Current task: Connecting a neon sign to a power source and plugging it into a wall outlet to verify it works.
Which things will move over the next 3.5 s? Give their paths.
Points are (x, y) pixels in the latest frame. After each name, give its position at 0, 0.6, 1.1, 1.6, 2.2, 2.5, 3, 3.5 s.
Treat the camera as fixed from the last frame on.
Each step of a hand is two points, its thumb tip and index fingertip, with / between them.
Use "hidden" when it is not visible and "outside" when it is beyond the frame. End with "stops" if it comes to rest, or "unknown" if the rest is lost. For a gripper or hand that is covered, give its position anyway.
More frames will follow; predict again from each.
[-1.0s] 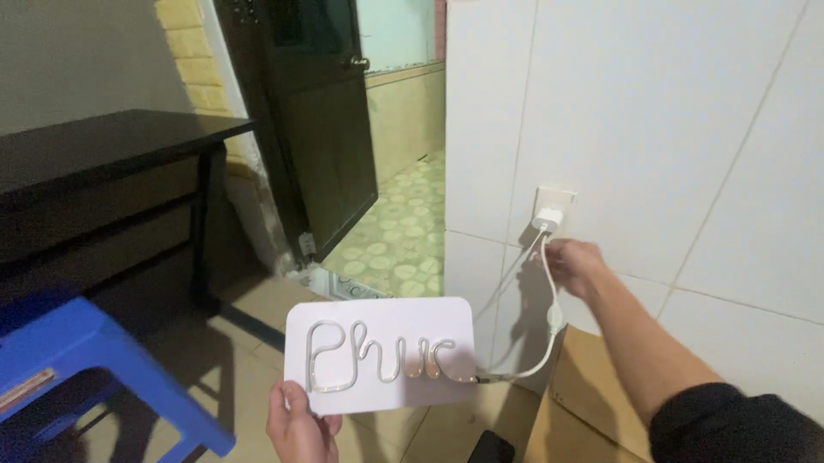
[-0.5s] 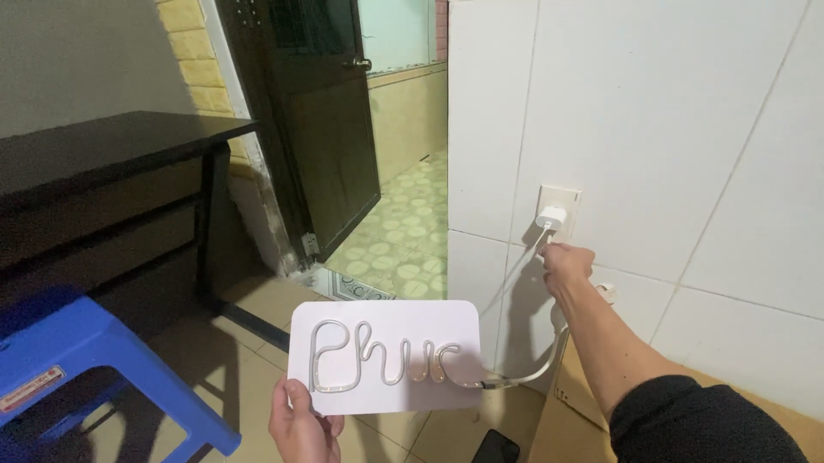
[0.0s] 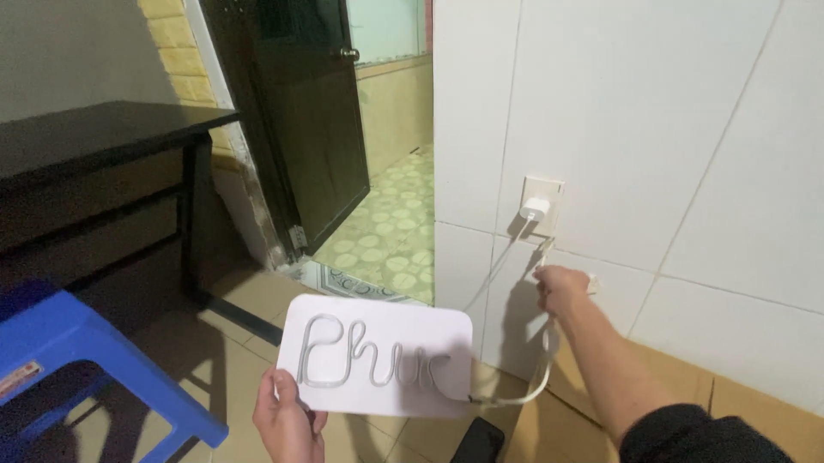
white "Phuc" neon sign with power cord: (375, 356) (440, 327) outside hidden hidden hidden hidden hidden
left hand: (279, 372)/(289, 362) (341, 350)/(359, 351) (612, 446)/(600, 402) outside unknown
right hand: (533, 275)/(545, 274) (674, 209)/(678, 198) outside unknown

